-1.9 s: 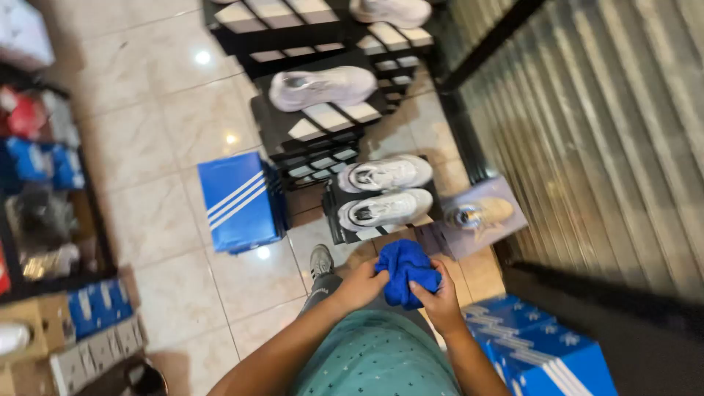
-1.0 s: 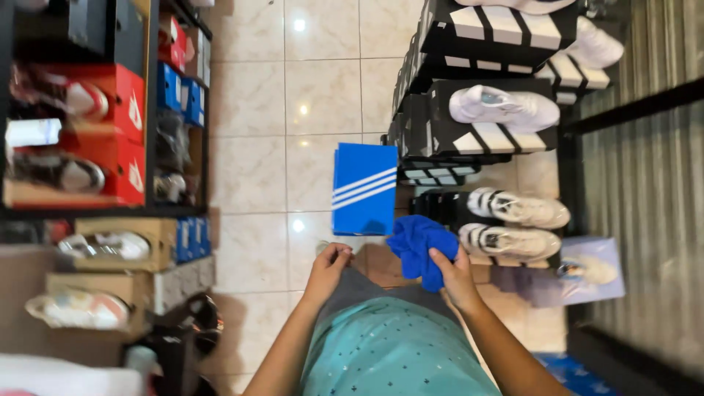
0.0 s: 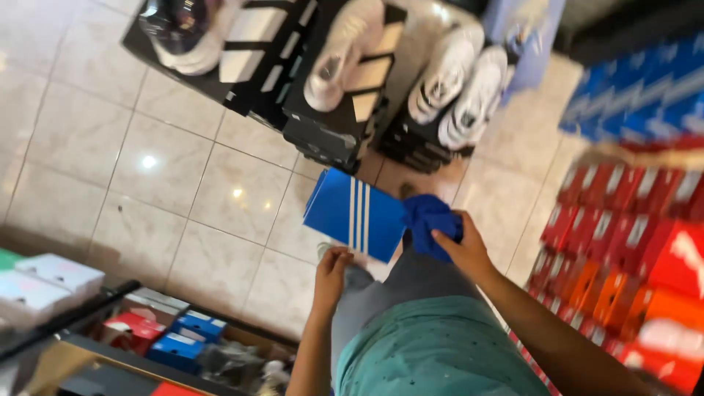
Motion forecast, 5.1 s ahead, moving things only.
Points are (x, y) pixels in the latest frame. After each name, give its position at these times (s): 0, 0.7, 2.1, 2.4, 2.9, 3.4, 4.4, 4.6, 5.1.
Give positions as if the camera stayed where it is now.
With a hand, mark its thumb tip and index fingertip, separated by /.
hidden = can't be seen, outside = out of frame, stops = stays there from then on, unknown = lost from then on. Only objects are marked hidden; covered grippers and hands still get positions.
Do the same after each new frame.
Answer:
blue cleaning cloth: (430, 224) (379, 205) (361, 193) (391, 202) (376, 201) (344, 197) (404, 234) (387, 265) (385, 263)
blue Adidas shoebox with white stripes: (356, 216) (353, 210) (356, 222) (359, 221) (361, 220) stops
left hand: (345, 253)/(349, 250) (321, 197)/(314, 193) (326, 202)/(320, 197) (326, 203)/(319, 199) (327, 203)/(319, 199) (324, 207)/(320, 200) (327, 201)/(324, 198) stops
right hand: (431, 233)/(446, 214) (364, 237)/(375, 213) (342, 175)/(353, 178) (372, 195)/(386, 195) (363, 196)/(371, 189) (329, 229)/(332, 203) (413, 223)/(420, 224) (403, 252)/(399, 257) (396, 250)/(401, 255)

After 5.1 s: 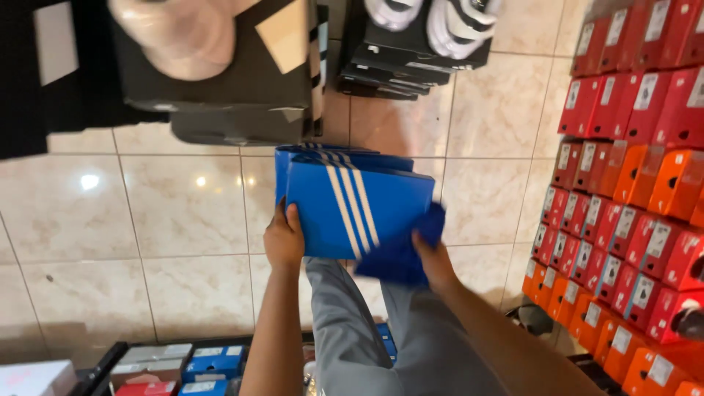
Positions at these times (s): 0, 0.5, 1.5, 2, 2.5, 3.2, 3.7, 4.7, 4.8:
blue cleaning cloth: (401, 251) (355, 253) (272, 254) (341, 255) (351, 178) (320, 342) (328, 284) (499, 272) (514, 285)
blue Adidas shoebox with white stripes: (357, 211) (329, 225) (325, 238) (331, 230) (340, 221) (328, 265) (311, 282) (326, 293) (338, 275)
left hand: (293, 206)/(287, 199) (362, 306)/(333, 254) (270, 262)/(277, 252) (383, 252)/(354, 251) (303, 227)/(271, 213) (251, 368)/(259, 321) (243, 357)/(259, 314) (245, 333)/(253, 275) (270, 286)/(266, 241)
right hand: (412, 232)/(417, 230) (390, 249)/(355, 256) (348, 213)/(361, 168) (351, 189)/(361, 156) (360, 178)/(367, 153) (337, 352)/(306, 348) (324, 288)/(318, 268) (499, 263)/(487, 250) (494, 270)/(483, 269)

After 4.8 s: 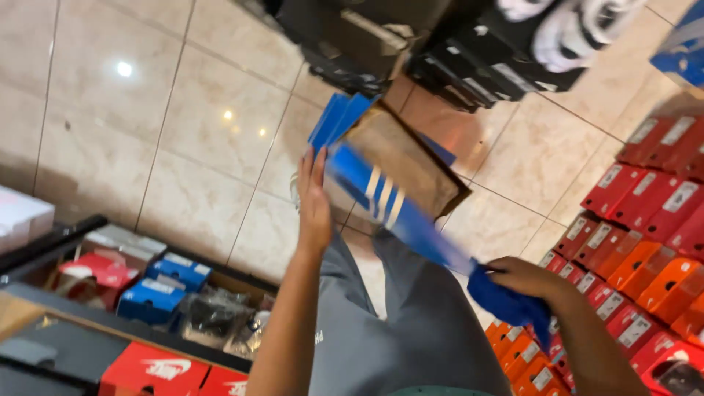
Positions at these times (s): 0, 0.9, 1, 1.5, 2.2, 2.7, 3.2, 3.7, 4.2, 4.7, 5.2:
blue cleaning cloth: (508, 303) (429, 303) (464, 337) outside (577, 366) outside outside (640, 77) (671, 29) outside outside
blue Adidas shoebox with white stripes: (394, 192) (431, 234) (474, 265) outside (698, 298) outside outside outside outside outside outside
left hand: (317, 186)/(325, 150) (398, 167)/(386, 124) (446, 170)/(441, 127) outside outside outside outside outside outside outside outside
right hand: (496, 282)/(484, 279) (459, 271)/(440, 260) (514, 325)/(485, 296) outside/(531, 382) (623, 374)/(613, 370) outside outside (662, 52)/(638, 66) (701, 5)/(674, 21) outside outside

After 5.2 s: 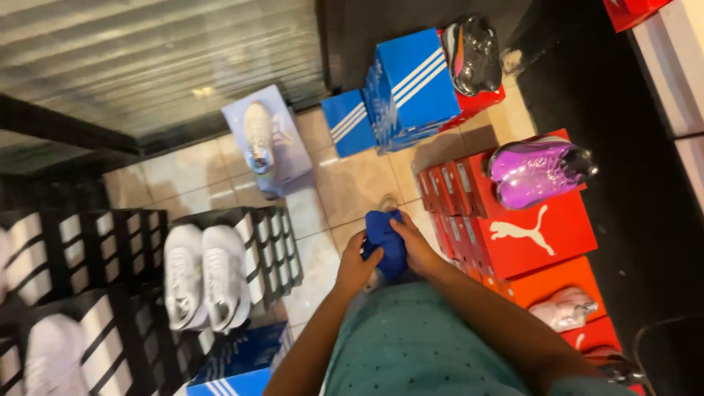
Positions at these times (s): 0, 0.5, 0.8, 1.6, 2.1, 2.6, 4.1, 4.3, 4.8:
blue cleaning cloth: (385, 242) (418, 240) (509, 204) (598, 81) outside (598, 19) (441, 94) (430, 111) (441, 142)
red Nike shoebox with a small pink sneaker on its lid: (632, 11) (632, 11) (632, 11) (632, 11) outside outside (417, 58) (418, 58) (419, 65)
left hand: (381, 251)/(368, 232) (406, 238)/(397, 220) (493, 199)/(487, 186) outside outside outside/(507, 4) (407, 112)/(383, 103) (410, 106)/(388, 95) (407, 104)/(394, 96)
right hand: (389, 218)/(389, 208) (425, 233)/(439, 190) (518, 189)/(534, 163) (627, 65)/(634, 66) outside outside/(629, 3) (442, 81)/(452, 76) (437, 95)/(448, 100) (444, 127)/(446, 126)

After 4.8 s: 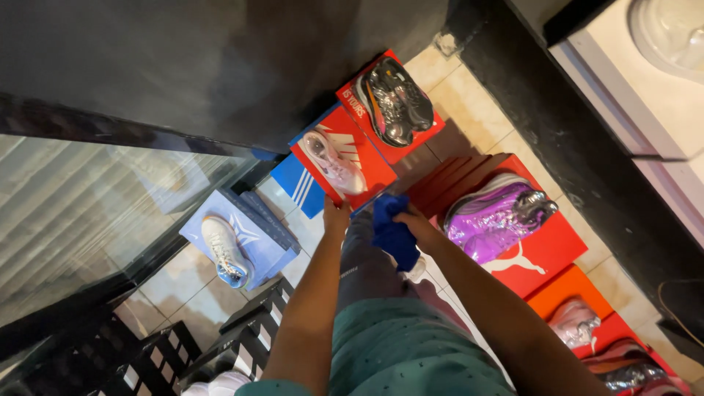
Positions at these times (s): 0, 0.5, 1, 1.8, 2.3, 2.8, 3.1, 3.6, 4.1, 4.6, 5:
blue cleaning cloth: (394, 231) (415, 257) (365, 213) (492, 379) outside outside outside outside outside outside outside
red Nike shoebox with a small pink sneaker on its lid: (342, 160) (341, 161) (337, 153) (384, 215) hidden hidden hidden hidden hidden hidden hidden
left hand: (347, 197)/(333, 188) (339, 177)/(306, 168) (346, 179)/(323, 166) (509, 382)/(523, 357) outside outside outside outside outside outside outside
right hand: (391, 219)/(395, 206) (405, 243)/(415, 222) (354, 202)/(364, 190) (499, 383)/(512, 368) outside outside outside outside outside outside outside

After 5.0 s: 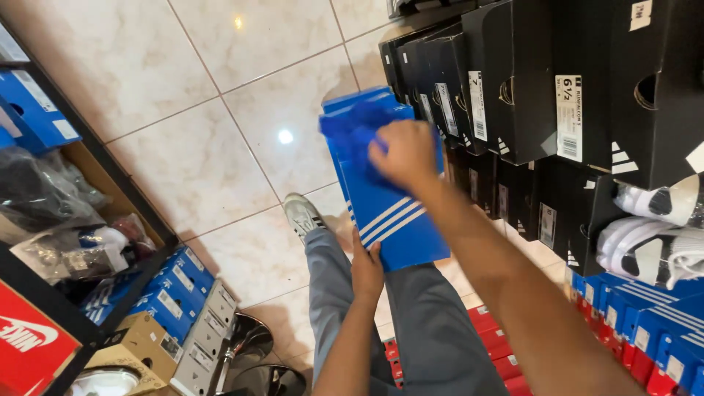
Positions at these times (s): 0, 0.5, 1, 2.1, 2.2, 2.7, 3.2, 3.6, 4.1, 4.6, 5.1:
blue cleaning cloth: (368, 141) (365, 165) (364, 215) (428, 234) (436, 215) (426, 218) (429, 211) (396, 268) (403, 267) (433, 265) (339, 197)
blue Adidas shoebox with white stripes: (391, 198) (405, 202) (400, 202) (403, 199) (400, 199) (398, 202) (396, 199) (400, 205) (403, 202) (406, 201) (399, 201)
left hand: (377, 240)/(353, 227) (374, 239)/(362, 227) (377, 239)/(358, 220) (377, 235)/(358, 202) (375, 238)/(355, 207) (373, 233)/(352, 203) (372, 237)/(351, 208) (373, 234)/(350, 204) (374, 234)/(352, 204) (424, 300)/(413, 262) (345, 205)/(346, 195)
right hand: (369, 146)/(386, 148) (371, 203)/(366, 166) (374, 237)/(360, 212) (408, 256)/(427, 229) (419, 229)/(453, 203) (433, 224)/(441, 205) (433, 208)/(443, 185) (404, 249)/(400, 245) (407, 272)/(406, 258) (436, 290)/(418, 281) (401, 220)/(442, 177)

